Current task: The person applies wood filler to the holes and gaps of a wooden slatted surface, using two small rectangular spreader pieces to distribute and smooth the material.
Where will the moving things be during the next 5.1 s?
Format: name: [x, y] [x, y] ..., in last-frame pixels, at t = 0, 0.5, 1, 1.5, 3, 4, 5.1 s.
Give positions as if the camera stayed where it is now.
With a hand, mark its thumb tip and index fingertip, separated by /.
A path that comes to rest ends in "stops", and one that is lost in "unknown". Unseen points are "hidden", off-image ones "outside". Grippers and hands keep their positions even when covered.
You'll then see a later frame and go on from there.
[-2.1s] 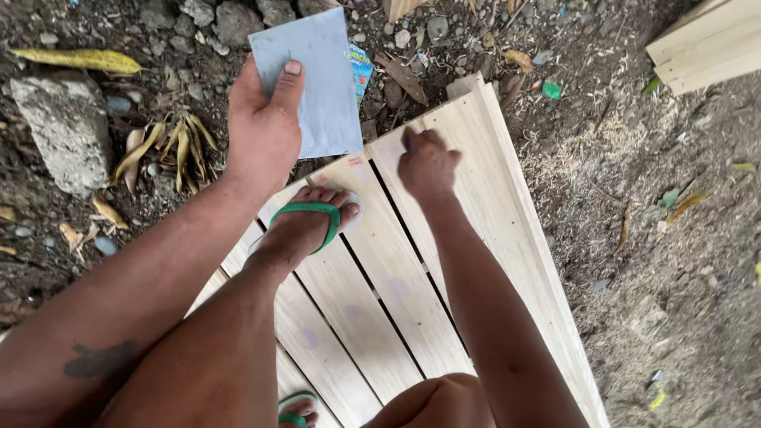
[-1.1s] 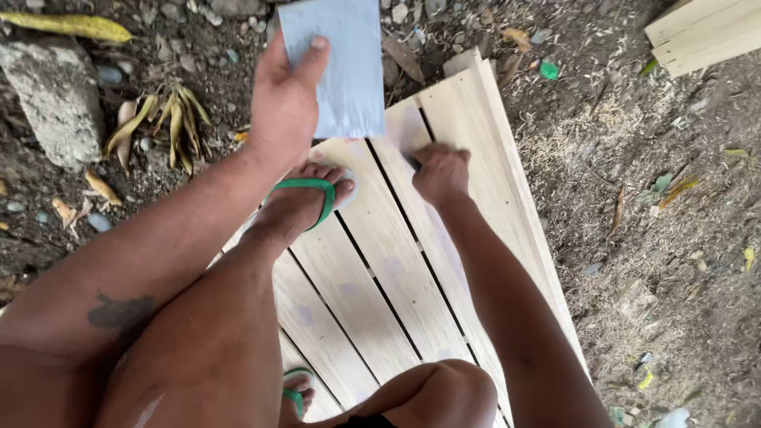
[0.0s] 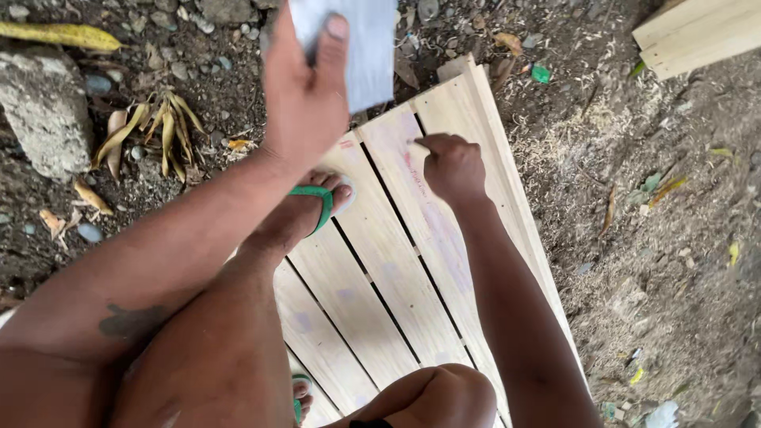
larger grey metal spreader: [351, 48] [293, 66] [320, 86] [419, 106] [463, 188] [501, 258] [474, 187]
smaller grey metal spreader: [421, 144] [402, 141] [451, 222] [474, 297] [481, 254] [547, 302] [442, 266]
left hand: [342, 34]/[345, 19] [269, 33]/[270, 28] [294, 51]/[295, 31] [400, 97]/[408, 80] [460, 180]/[459, 166] [506, 247]/[525, 230] [473, 175]/[477, 159]
right hand: [435, 152]/[416, 140] [410, 148]/[399, 133] [455, 221]/[451, 211] [473, 315]/[481, 302] [471, 259]/[490, 239] [536, 298]/[540, 292] [435, 272]/[433, 257]

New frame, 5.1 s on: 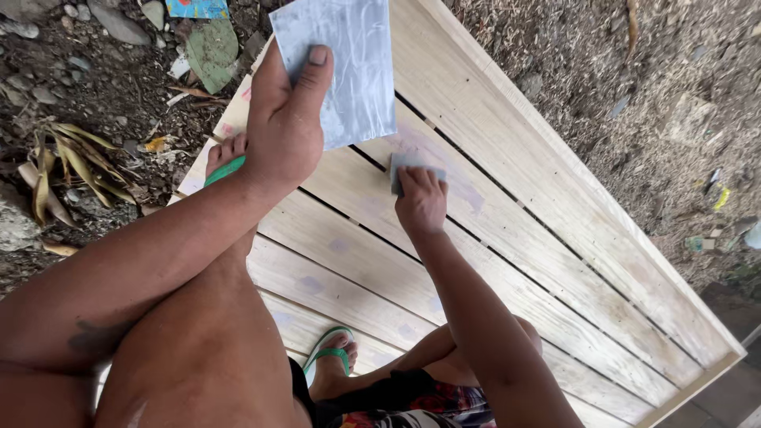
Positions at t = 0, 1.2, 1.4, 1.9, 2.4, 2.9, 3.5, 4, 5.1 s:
larger grey metal spreader: [339, 71] [355, 96] [409, 167] [414, 126] [320, 52] [273, 73] [242, 79] [263, 69] [716, 381]
smaller grey metal spreader: [414, 175] [434, 182] [482, 146] [501, 165] [474, 119] [468, 91] [460, 122] [447, 123] outside
left hand: [319, 56]/[328, 31] [328, 77]/[348, 64] [392, 122]/[403, 121] [398, 114]/[412, 91] [300, 58]/[316, 44] [239, 78]/[261, 63] [208, 70]/[235, 60] [220, 56]/[246, 38] outside/[750, 345]
right hand: [409, 184]/[401, 169] [477, 163]/[450, 136] [539, 98]/[489, 60] [492, 173]/[493, 162] [471, 115]/[465, 111] [468, 105]/[465, 95] [461, 129]/[451, 116] [454, 139]/[445, 124] outside

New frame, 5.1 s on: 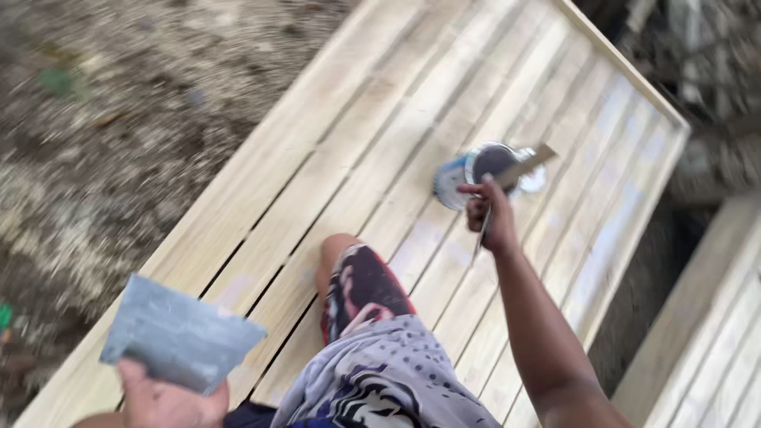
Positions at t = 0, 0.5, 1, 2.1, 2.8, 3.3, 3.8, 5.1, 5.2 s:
larger grey metal spreader: [178, 333] [292, 254] [357, 239] [505, 159] [474, 171] [488, 167] [418, 176] [252, 253] [258, 257]
smaller grey metal spreader: [480, 235] [517, 217] [499, 212] [623, 274] [645, 278] [665, 281] [517, 236] [478, 298] [478, 299]
wooden stirring stick: [518, 170] [511, 187] [515, 172] [604, 188] [580, 202] [645, 198] [519, 185] [526, 187] [526, 187]
round can lid with red hardener: [530, 172] [530, 172] [530, 172] [530, 172] [530, 172] [530, 172] [530, 172] [481, 253] [479, 256]
left hand: [136, 352]/[149, 312] [262, 245]/[274, 230] [335, 228]/[339, 215] [490, 138]/[508, 146] [469, 149]/[483, 160] [476, 143]/[494, 150] [398, 160]/[421, 160] [229, 248]/[245, 240] [234, 255]/[250, 244]
right hand: [487, 184]/[464, 191] [513, 175]/[518, 182] [518, 170]/[516, 184] [652, 229]/[635, 229] [609, 245]/[597, 228] [683, 246]/[682, 234] [536, 201]/[531, 206] [494, 270]/[480, 280] [498, 278]/[484, 284]

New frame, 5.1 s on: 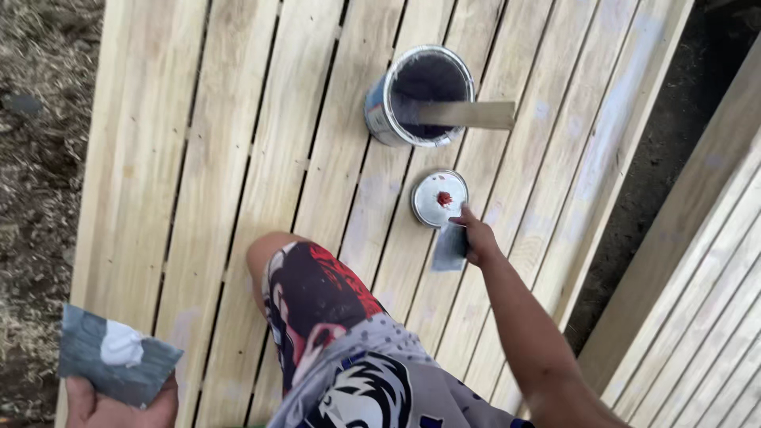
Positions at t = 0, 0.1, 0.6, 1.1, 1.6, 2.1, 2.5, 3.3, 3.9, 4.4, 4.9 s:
larger grey metal spreader: [117, 354] [125, 357] [124, 393] [135, 395] [208, 359] outside outside outside outside outside outside
smaller grey metal spreader: [449, 247] [450, 248] [449, 211] [442, 216] [293, 345] outside outside outside outside outside outside
left hand: [67, 379]/[105, 337] [76, 386]/[111, 342] [77, 426]/[92, 372] outside/[99, 376] [185, 401]/[205, 359] outside outside outside outside outside outside
right hand: [462, 209]/[448, 224] [469, 217]/[454, 228] [449, 216]/[448, 207] [443, 218]/[443, 211] [328, 354]/[302, 352] outside outside outside outside outside outside

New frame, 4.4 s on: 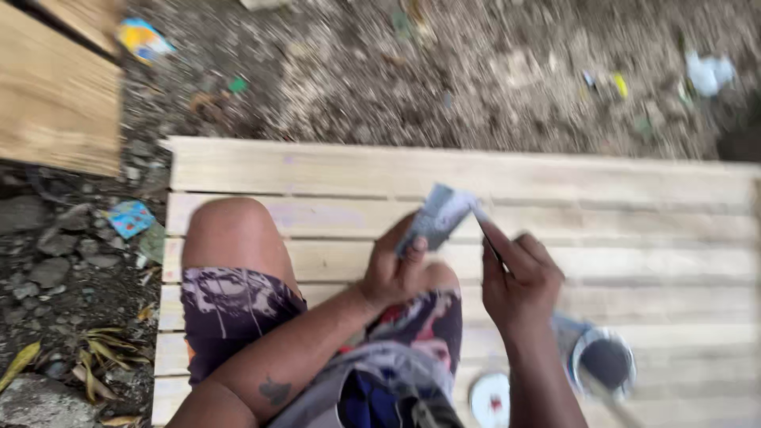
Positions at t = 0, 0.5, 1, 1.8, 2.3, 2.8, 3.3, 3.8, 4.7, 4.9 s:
larger grey metal spreader: [438, 218] [428, 213] [425, 214] [432, 213] [420, 209] [415, 196] [422, 209] [427, 219] [409, 215] [411, 223]
smaller grey metal spreader: [489, 233] [475, 225] [481, 235] [495, 226] [491, 230] [516, 233] [521, 227] [489, 247] [435, 264] [457, 251]
left hand: [423, 238]/[434, 212] [420, 234]/[431, 203] [407, 238]/[421, 212] [410, 227]/[423, 207] [397, 219]/[405, 223] [369, 192]/[396, 184] [387, 183]/[407, 176] [398, 189]/[417, 185] [390, 188]/[412, 187] [397, 191]/[411, 191]
right hand: [479, 250]/[475, 227] [474, 248]/[469, 230] [473, 266]/[462, 237] [481, 263]/[473, 228] [478, 253]/[469, 219] [490, 239]/[499, 225] [515, 216]/[534, 169] [485, 212]/[504, 146] [446, 213]/[445, 180] [468, 212]/[464, 180]

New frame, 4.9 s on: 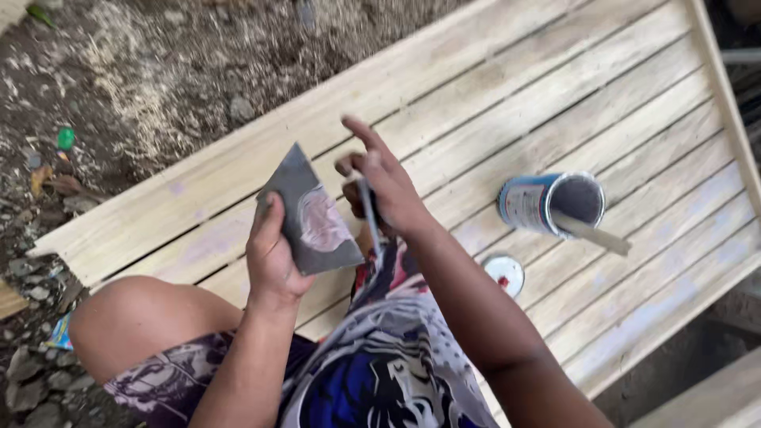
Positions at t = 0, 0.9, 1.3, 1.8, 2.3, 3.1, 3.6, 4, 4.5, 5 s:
larger grey metal spreader: [309, 214] [107, 250] [36, 250] [103, 251] [156, 251] [208, 234] [166, 240] [166, 240] [155, 254] [147, 259]
smaller grey metal spreader: [370, 216] [338, 270] [304, 251] [237, 305] [300, 284] [251, 255] [320, 188] [316, 186] [309, 157] [308, 155]
left hand: [270, 192]/[290, 179] [15, 265]/[23, 220] [216, 279]/[184, 283] [209, 307]/[183, 315] [129, 257]/[142, 247] [192, 231]/[204, 233] [149, 246]/[159, 240] [145, 245]/[158, 238] [139, 261]/[149, 250] [133, 265]/[143, 252]
right hand: [353, 176]/[341, 133] [343, 275]/[331, 260] [309, 250]/[306, 231] [242, 311]/[234, 296] [300, 287]/[291, 275] [263, 261]/[239, 262] [328, 198]/[318, 191] [323, 192]/[316, 187] [312, 165]/[300, 160] [313, 154]/[304, 154]

